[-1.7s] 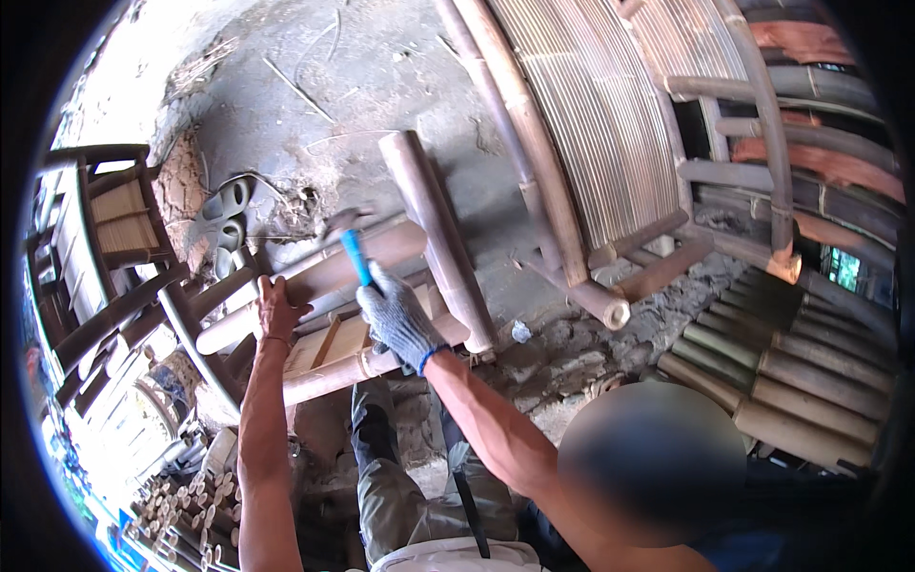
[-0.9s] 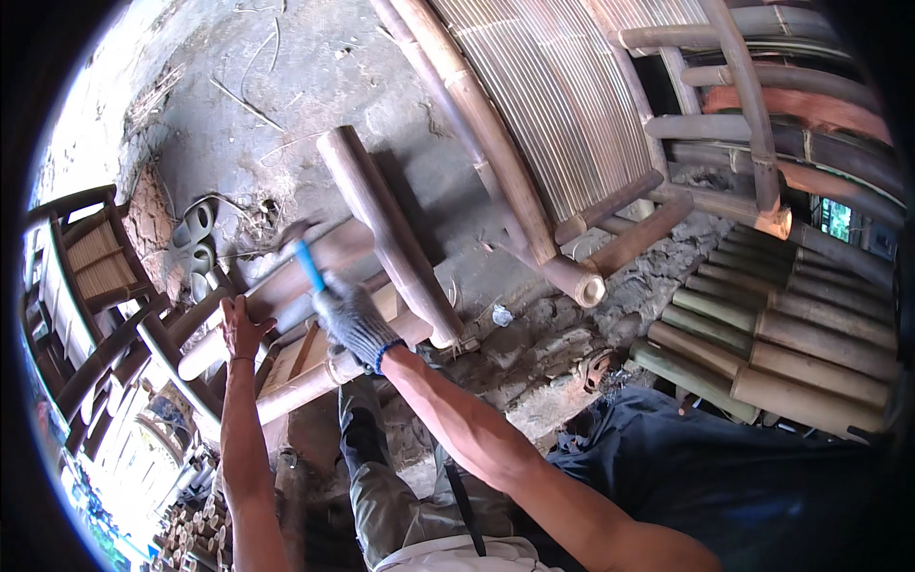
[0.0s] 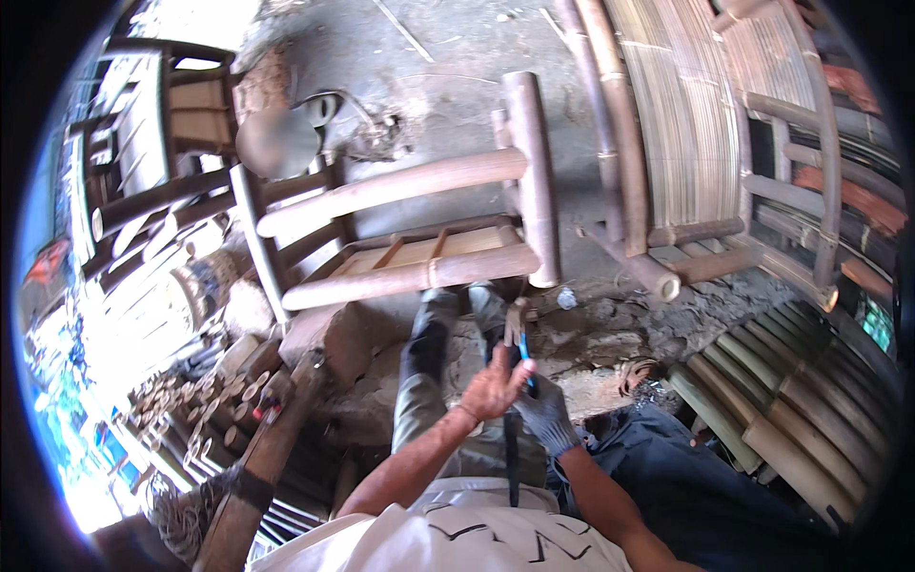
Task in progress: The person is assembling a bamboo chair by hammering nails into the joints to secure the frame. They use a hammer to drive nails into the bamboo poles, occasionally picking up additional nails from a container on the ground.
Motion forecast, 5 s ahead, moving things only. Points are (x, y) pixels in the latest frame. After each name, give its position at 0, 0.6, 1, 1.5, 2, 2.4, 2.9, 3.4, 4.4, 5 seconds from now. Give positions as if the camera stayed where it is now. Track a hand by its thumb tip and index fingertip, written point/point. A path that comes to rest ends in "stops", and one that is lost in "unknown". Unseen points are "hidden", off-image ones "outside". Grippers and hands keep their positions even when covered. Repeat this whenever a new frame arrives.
claw hammer with blue handle: (523, 347) (556, 400) (604, 339) (614, 283) (620, 293) (602, 303) (586, 315) (606, 303) (617, 297) (577, 304)
left hand: (528, 370)/(509, 341) (545, 440)/(541, 424) (532, 332)/(530, 328) (491, 242)/(485, 237) (491, 241)/(489, 236) (539, 277)/(532, 272) stops
right hand: (508, 389)/(516, 381) (541, 431)/(545, 432) (590, 364)/(587, 370) (597, 304)/(592, 302) (602, 317)/(600, 310) (588, 330)/(585, 323) (573, 325)/(580, 325) (587, 330)/(588, 327) (595, 322)/(595, 315) (576, 316)/(585, 321)

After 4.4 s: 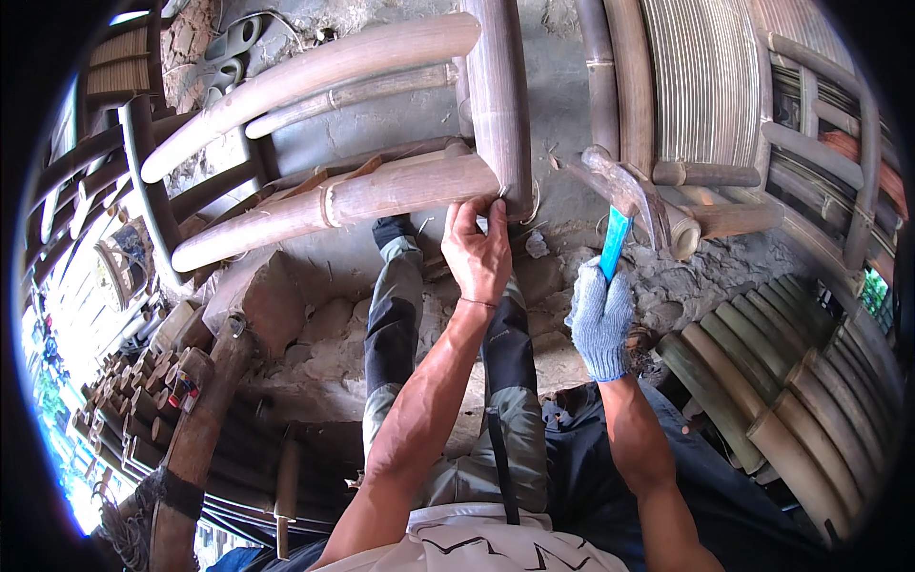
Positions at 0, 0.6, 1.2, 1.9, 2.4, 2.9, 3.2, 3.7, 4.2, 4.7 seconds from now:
claw hammer with blue handle: (613, 246) (555, 252) (647, 240) (559, 260) (619, 237) (573, 243) (582, 296) (552, 258) (538, 259) (537, 267)
left hand: (500, 201)/(492, 200) (499, 204)/(493, 199) (502, 191)/(499, 181) (507, 193)/(508, 185) (455, 209)/(450, 156) (458, 213)/(470, 154) (458, 213)/(472, 156) (458, 212)/(473, 155) (463, 210)/(470, 146) (570, 276)/(533, 231)
right hand: (580, 279)/(579, 269) (554, 270)/(566, 276) (613, 264)/(606, 267) (554, 294)/(565, 291) (602, 262)/(580, 271) (573, 263)/(555, 280) (565, 317)/(569, 301) (549, 286)/(553, 289) (542, 277)/(557, 285) (524, 308)/(534, 290)

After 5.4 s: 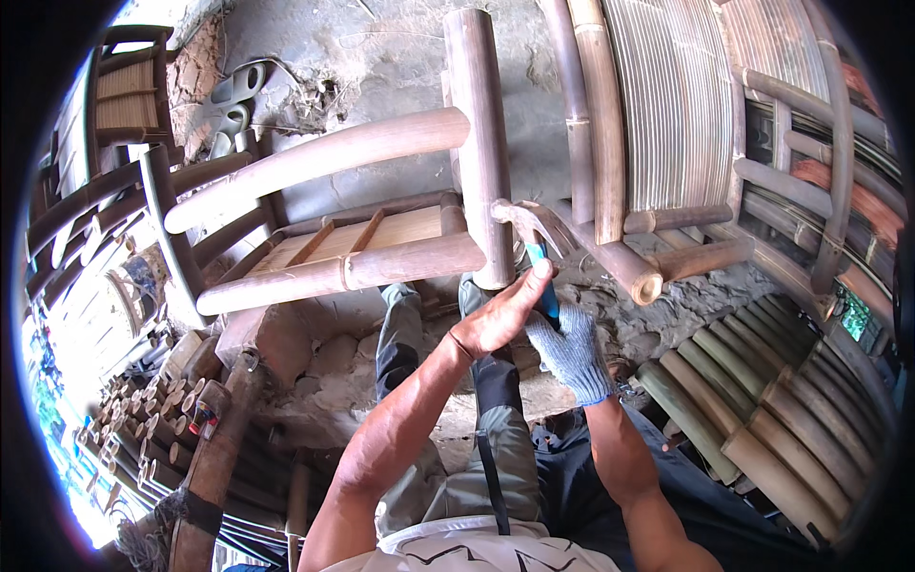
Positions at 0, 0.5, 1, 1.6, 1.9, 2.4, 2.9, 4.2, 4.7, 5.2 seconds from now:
claw hammer with blue handle: (540, 267) (551, 264) (578, 240) (567, 223) (565, 190) (543, 196) (585, 177) (618, 170) (586, 183) (583, 203)
small metal nail: hidden hidden (530, 278) (535, 249) (513, 198) (480, 132) hidden hidden (478, 125) (481, 128)
left hand: (545, 265)/(550, 272) (540, 252)/(551, 269) (527, 295)/(530, 268) (539, 264)/(531, 249) (488, 171)/(486, 171) (476, 142)/(470, 138) (500, 153)/(491, 153) (466, 125)/(461, 124) (478, 132)/(477, 123) (471, 141)/(460, 129)
right hand: (525, 316)/(531, 311) (529, 306)/(531, 306) (552, 262)/(549, 290) (552, 238)/(538, 257) (545, 219)/(536, 222) (536, 214)/(540, 211) (571, 215)/(556, 215) (596, 201)/(582, 201) (572, 220)/(560, 216) (549, 229)/(555, 216)

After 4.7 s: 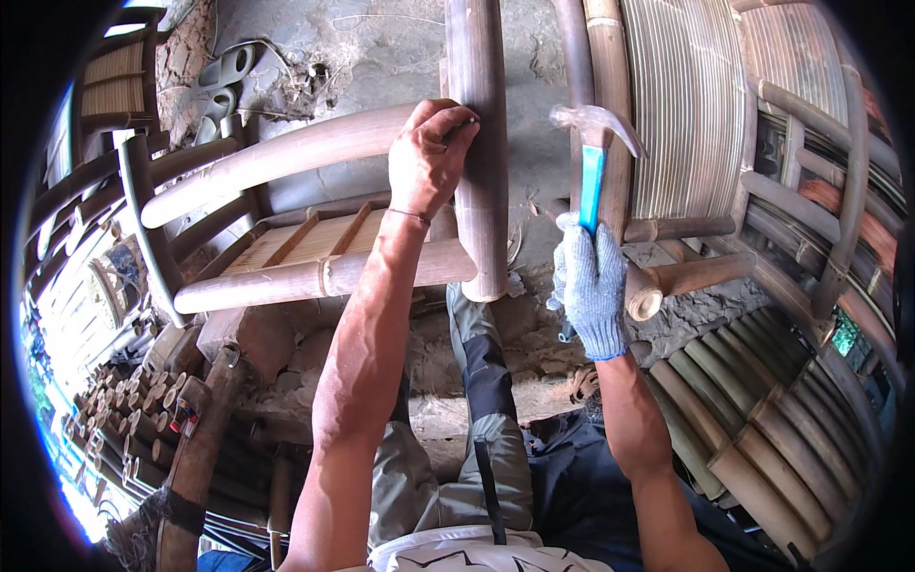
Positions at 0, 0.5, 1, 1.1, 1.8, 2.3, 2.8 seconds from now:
claw hammer with blue handle: (590, 192) (588, 216) (542, 169) (595, 196) (525, 373) (293, 470) (231, 433)
bamboo chair frame: (323, 200) (322, 205) (324, 207) (326, 206) (300, 196) stops
left hand: (473, 127)/(472, 117) (465, 137)/(453, 123) (387, 230)/(373, 214) (386, 229)/(368, 208) (443, 343)/(429, 304) (308, 488)/(319, 436) (253, 457)/(265, 452)
right hand: (573, 232)/(559, 226) (548, 243)/(555, 228) (542, 217)/(558, 230) (545, 221)/(561, 233) (482, 404)/(486, 398) (303, 505)/(321, 491) (250, 458)/(269, 478)

